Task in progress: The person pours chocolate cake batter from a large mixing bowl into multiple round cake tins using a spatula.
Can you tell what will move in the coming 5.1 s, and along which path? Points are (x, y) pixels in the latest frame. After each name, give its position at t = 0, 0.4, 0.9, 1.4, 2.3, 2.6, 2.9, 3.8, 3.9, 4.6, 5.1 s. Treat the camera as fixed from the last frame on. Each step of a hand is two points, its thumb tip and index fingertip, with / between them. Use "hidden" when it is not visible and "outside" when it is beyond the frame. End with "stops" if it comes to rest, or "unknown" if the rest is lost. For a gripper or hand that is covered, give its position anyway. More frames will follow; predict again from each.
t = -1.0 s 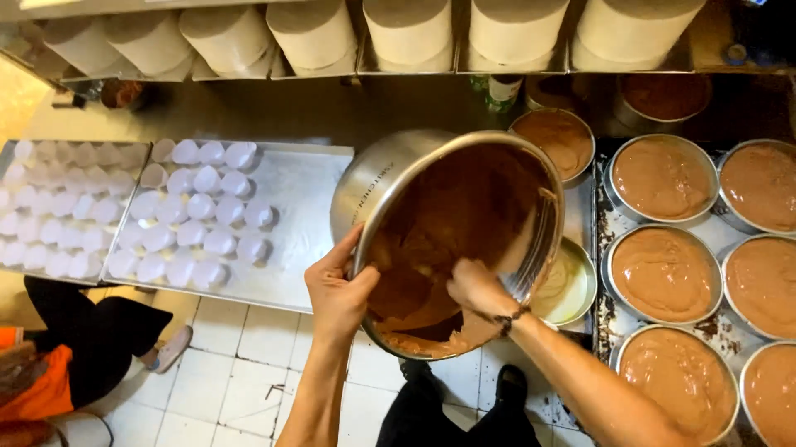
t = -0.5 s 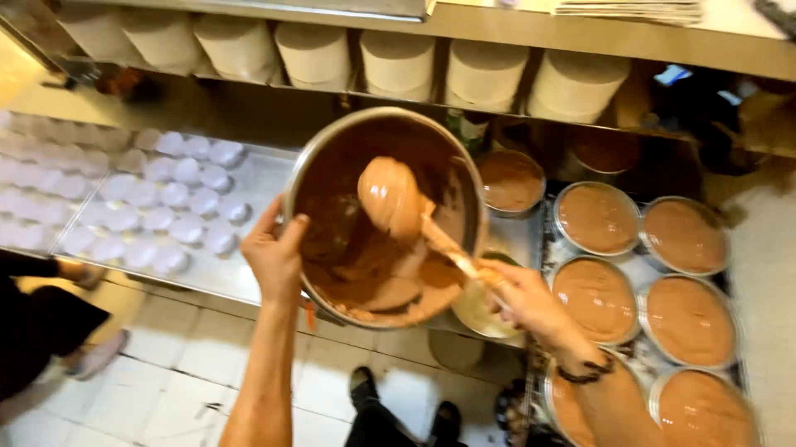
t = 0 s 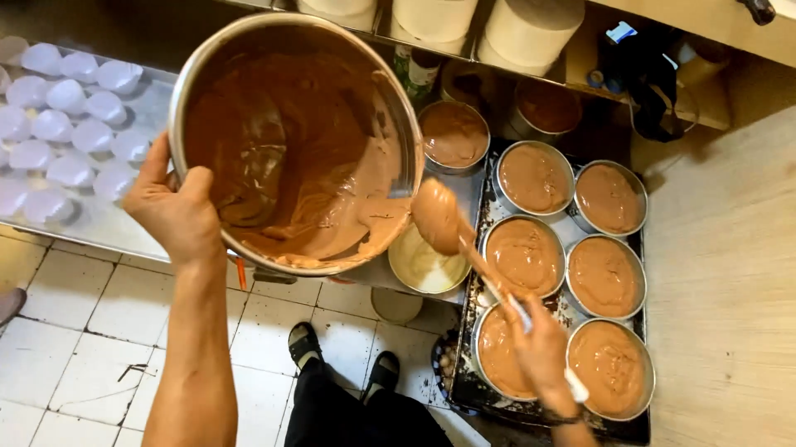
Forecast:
large steel mixing bowl: (296, 144) (299, 150) (308, 176) (320, 188) (293, 139) (281, 134) (300, 136) (320, 182) (314, 180) (302, 131) (315, 144)
white-handled spatula: (488, 276) (488, 299) (488, 266) (376, 233) (479, 232) (485, 284) (506, 272) (312, 258) (308, 250) (485, 287) (501, 278)
left hand: (201, 168)/(176, 121) (204, 176)/(182, 122) (233, 165)/(213, 132) (243, 210)/(241, 167) (211, 121)/(192, 87) (198, 125)/(177, 90) (224, 135)/(203, 106) (247, 184)/(238, 149) (238, 174)/(225, 142) (239, 116)/(219, 85) (246, 118)/(223, 88)
right hand: (504, 309)/(506, 295) (497, 313)/(501, 299) (491, 278)/(493, 266) (350, 227)/(350, 227) (503, 271)/(494, 260) (496, 298)/(497, 289) (511, 296)/(513, 272) (336, 269)/(333, 264) (330, 266)/(325, 257) (500, 302)/(501, 285) (507, 288)/(506, 271)

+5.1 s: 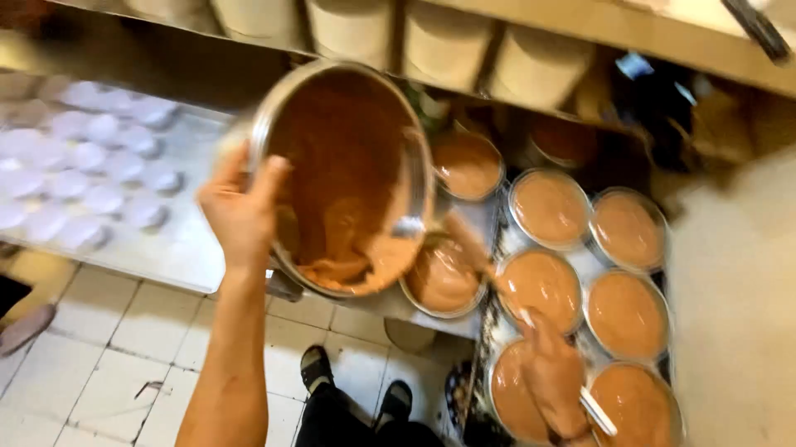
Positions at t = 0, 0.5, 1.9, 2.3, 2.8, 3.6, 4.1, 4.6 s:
large steel mixing bowl: (338, 178) (355, 201) (328, 162) (315, 159) (343, 179) (380, 207) (368, 228) (350, 202)
white-handled spatula: (520, 313) (421, 203) (499, 276) (500, 310) (446, 270) (529, 302) (391, 299) (346, 323)
left hand: (274, 153)/(255, 125) (316, 203)/(314, 167) (256, 132)/(240, 108) (235, 139)/(216, 112) (274, 156)/(260, 118) (335, 164)/(330, 131) (319, 225)/(319, 194) (277, 179)/(280, 160)
right hand: (526, 324)/(525, 306) (410, 201)/(416, 208) (519, 314)/(514, 296) (512, 324)/(517, 309) (479, 305)/(481, 278) (500, 299)/(504, 267) (396, 307)/(396, 301) (375, 363)/(372, 340)

